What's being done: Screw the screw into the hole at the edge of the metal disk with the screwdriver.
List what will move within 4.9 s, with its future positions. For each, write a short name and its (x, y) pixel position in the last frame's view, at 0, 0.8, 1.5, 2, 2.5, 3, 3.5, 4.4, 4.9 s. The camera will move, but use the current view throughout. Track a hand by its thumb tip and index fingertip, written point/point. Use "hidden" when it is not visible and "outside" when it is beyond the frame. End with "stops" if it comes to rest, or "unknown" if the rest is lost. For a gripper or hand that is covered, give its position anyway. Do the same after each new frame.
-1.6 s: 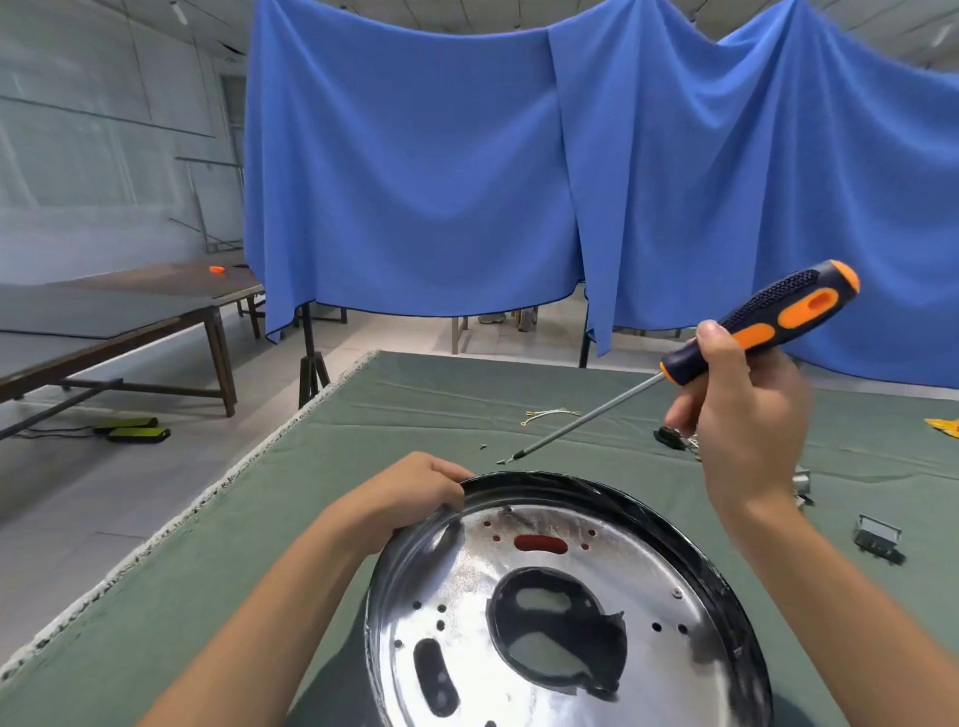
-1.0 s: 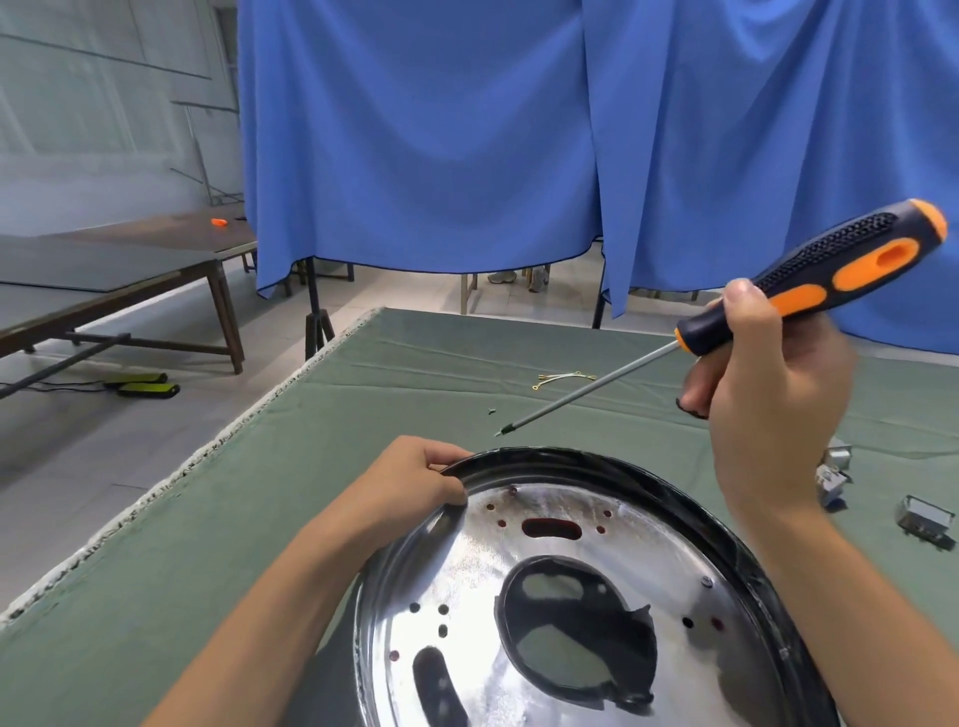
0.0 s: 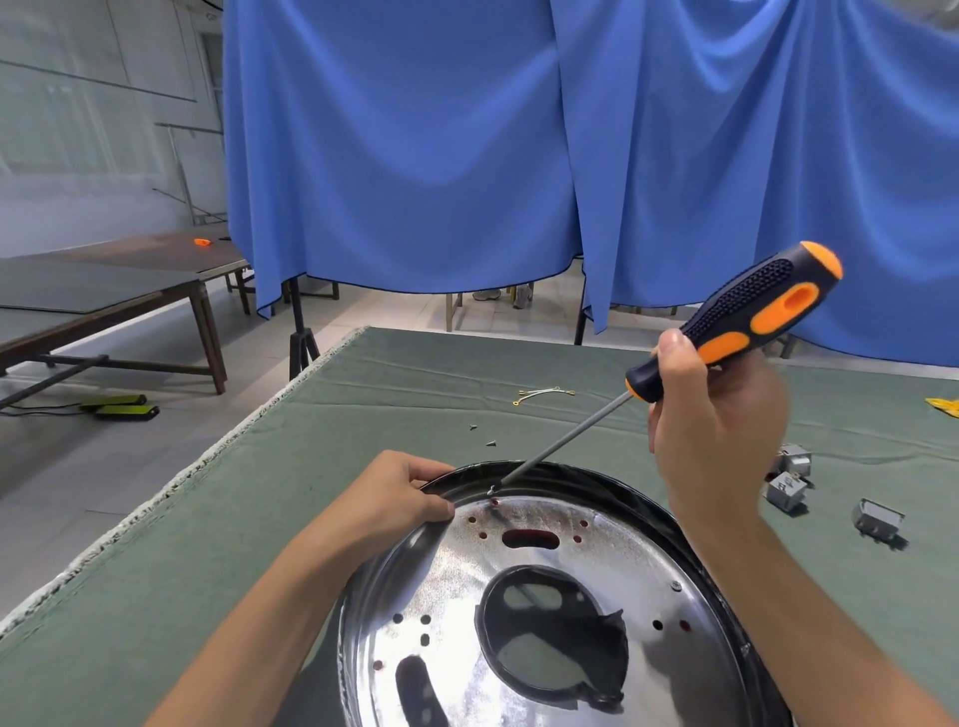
black and orange screwdriver: (677, 361) (635, 358) (631, 355) (634, 353) (630, 352) (607, 346) (538, 334) (523, 313) (639, 311)
small silver screw: (490, 493) (487, 504) (490, 503) (487, 500) (491, 502) (488, 506) (484, 514) (475, 492) (487, 489)
left hand: (456, 508)/(483, 486) (453, 511)/(482, 493) (454, 513)/(481, 492) (452, 508)/(480, 496) (452, 512)/(481, 499) (448, 512)/(476, 502) (447, 514)/(478, 504) (437, 502)/(474, 496) (442, 492)/(456, 508)
right hand: (671, 332)/(653, 374) (633, 333)/(626, 368) (622, 329)/(621, 361) (625, 328)/(625, 364) (621, 325)/(623, 360) (593, 322)/(615, 364) (488, 295)/(514, 308) (472, 254)/(529, 277) (606, 254)/(616, 289)

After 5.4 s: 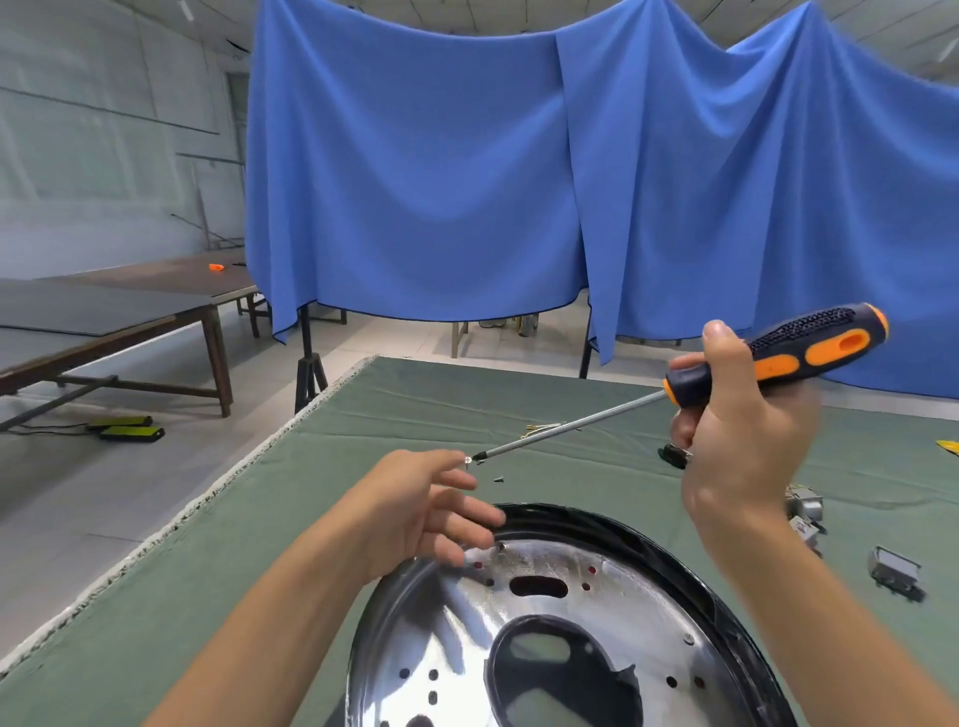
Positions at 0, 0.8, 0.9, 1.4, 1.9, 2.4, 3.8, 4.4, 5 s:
black and orange screwdriver: (698, 384) (732, 408) (736, 410) (729, 416) (727, 413) (726, 416) (705, 413) (600, 388) (586, 414)
small silver screw: (468, 460) (477, 458) (480, 460) (480, 466) (480, 461) (475, 452) (501, 422) (461, 436) (461, 456)
left hand: (465, 461)/(475, 488) (485, 461)/(500, 469) (488, 463)/(502, 470) (491, 459)/(503, 465) (485, 460)/(497, 467) (474, 450)/(487, 455) (441, 475)/(454, 468) (482, 559)/(480, 519) (484, 561)/(501, 525)
right hand: (722, 322)/(690, 362) (760, 348)/(735, 385) (766, 350)/(737, 387) (764, 357)/(734, 395) (762, 357)/(731, 397) (759, 354)/(725, 399) (625, 387)/(639, 398) (537, 380)/(546, 393) (524, 403)/(534, 419)

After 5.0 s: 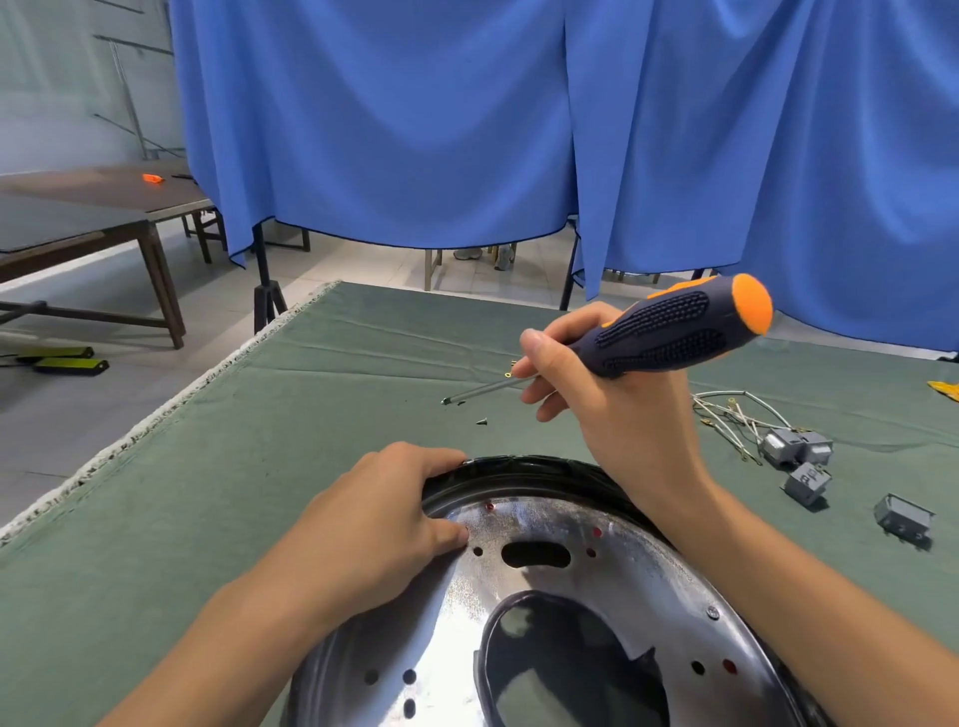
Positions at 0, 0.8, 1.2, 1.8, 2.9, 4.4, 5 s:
black and orange screwdriver: (607, 349) (775, 234) (653, 289) (638, 291) (497, 276) (806, 327) (771, 413)
metal disk with black rim and red base: (569, 664) (568, 685) (571, 688) (572, 689) (573, 687) (572, 695) (566, 688)
small silver screw: (444, 402) (493, 493) (487, 520) (484, 527) (475, 533) hidden hidden
left hand: (470, 524)/(491, 481) (462, 526)/(482, 484) (464, 523)/(480, 473) (465, 523)/(481, 470) (464, 520)/(476, 474) (505, 503)/(490, 497) (477, 513)/(480, 516)
right hand: (526, 334)/(538, 355) (648, 212)/(654, 324) (590, 276)/(592, 350) (578, 283)/(579, 346) (456, 272)/(482, 283) (731, 262)/(745, 315) (714, 355)/(727, 403)

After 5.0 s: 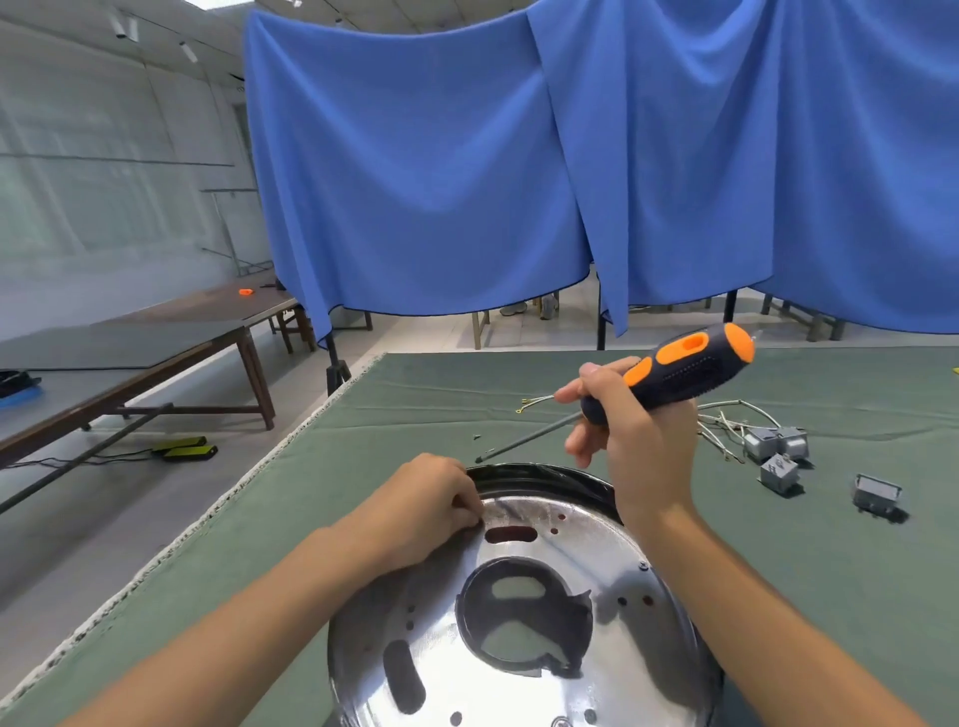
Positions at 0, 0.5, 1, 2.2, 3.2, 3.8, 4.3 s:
black and orange screwdriver: (617, 399) (675, 371) (695, 378) (677, 391) (608, 379) (540, 335) (545, 342)
metal disk with black rim and red base: (523, 616) (523, 616) (523, 616) (523, 616) (537, 577) (551, 506) (551, 506)
small silver screw: hidden hidden (480, 444) (471, 431) hidden (555, 232) (541, 243)
left hand: (475, 508)/(480, 512) (483, 467)/(481, 468) (481, 459)/(486, 458) (474, 428)/(485, 434) (462, 464)/(464, 468) (456, 439)/(462, 400) (463, 439)/(466, 399)
right hand: (584, 366)/(579, 395) (668, 320)/(653, 367) (702, 330)/(707, 363) (686, 345)/(677, 367) (551, 380)/(562, 374) (512, 346)/(516, 329) (506, 353)/(519, 333)

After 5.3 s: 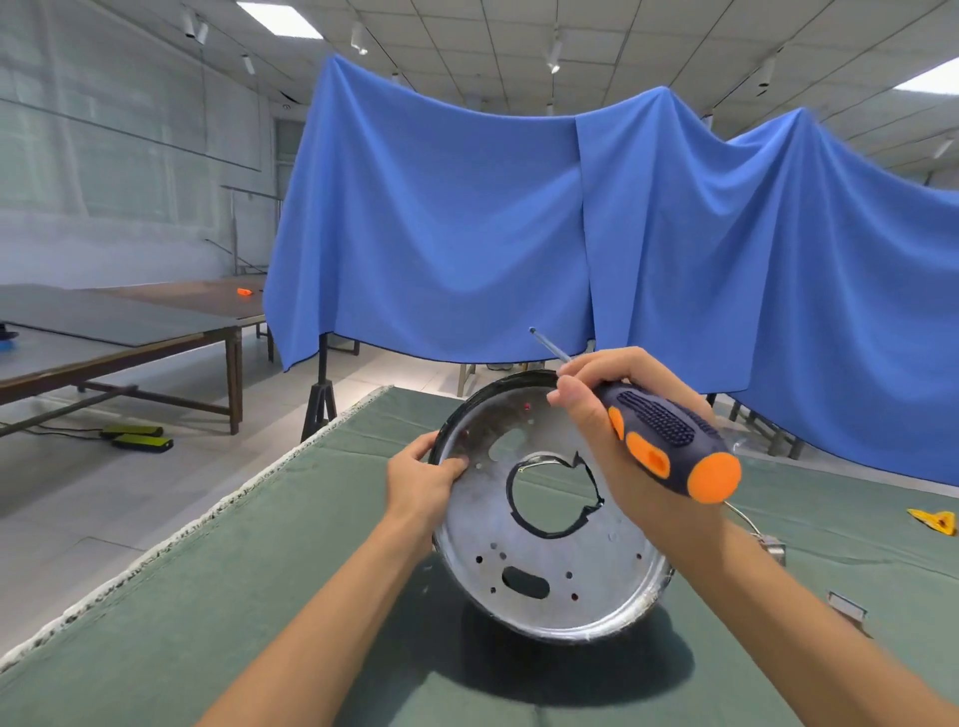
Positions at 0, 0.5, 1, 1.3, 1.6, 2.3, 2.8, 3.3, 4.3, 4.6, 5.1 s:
black and orange screwdriver: (622, 405) (641, 426) (630, 427) (623, 417) (609, 397) (544, 340) (493, 342) (486, 374) (518, 388) (513, 394) (517, 397)
metal disk with black rim and red base: (554, 502) (562, 501) (561, 502) (565, 502) (566, 504) (559, 503) (567, 547) (578, 591) (582, 606) stops
small silver screw: (532, 330) (488, 424) (481, 428) (480, 430) (481, 431) (462, 451) (455, 486) (466, 527) (484, 526) stops
left hand: (467, 465)/(469, 441) (475, 456)/(473, 434) (474, 455)/(473, 431) (478, 455)/(474, 429) (479, 458)/(478, 432) (466, 475)/(465, 452) (463, 519)/(464, 506) (472, 540)/(471, 534) (501, 483)/(503, 503) (506, 479)/(511, 491) (498, 480)/(510, 480)
right hand: (567, 380)/(570, 390) (585, 395)/(573, 414) (582, 393)/(569, 414) (567, 391)/(560, 411) (551, 376)/(551, 397) (517, 340)/(523, 354) (446, 346)/(465, 354) (446, 372)/(485, 377) (500, 358)/(513, 360) (473, 351)/(515, 349) (497, 330)/(519, 323)

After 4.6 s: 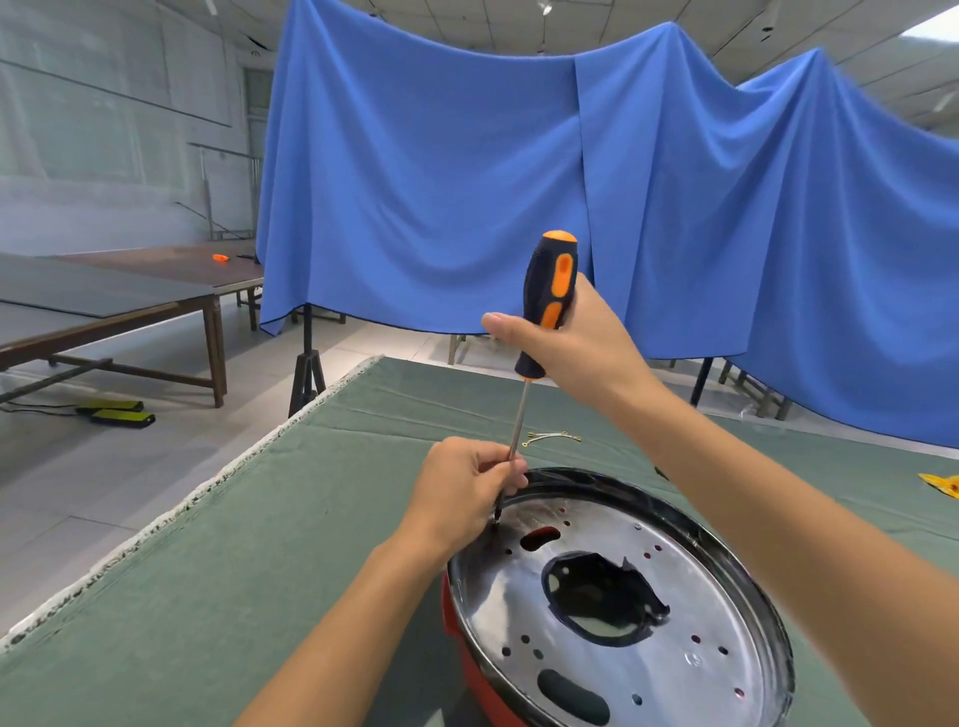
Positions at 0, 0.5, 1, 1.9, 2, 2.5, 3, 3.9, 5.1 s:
black and orange screwdriver: (529, 367) (535, 371) (535, 379) (543, 382) (545, 380) (532, 376) (549, 382) (544, 381) (565, 448)
left hand: (518, 461)/(524, 474) (509, 463)/(522, 462) (509, 477)/(526, 473) (463, 516)/(498, 480) (466, 516)/(501, 481) (464, 518)/(499, 486) (466, 516)/(500, 486) (463, 513)/(496, 486) (471, 472)/(492, 487)
right hand: (482, 318)/(531, 315) (511, 293)/(536, 284) (510, 280)/(541, 266) (534, 304)/(563, 309) (536, 288)/(576, 293) (534, 304)/(537, 292) (548, 304)/(577, 305) (556, 287)/(587, 296) (582, 460)/(607, 449)

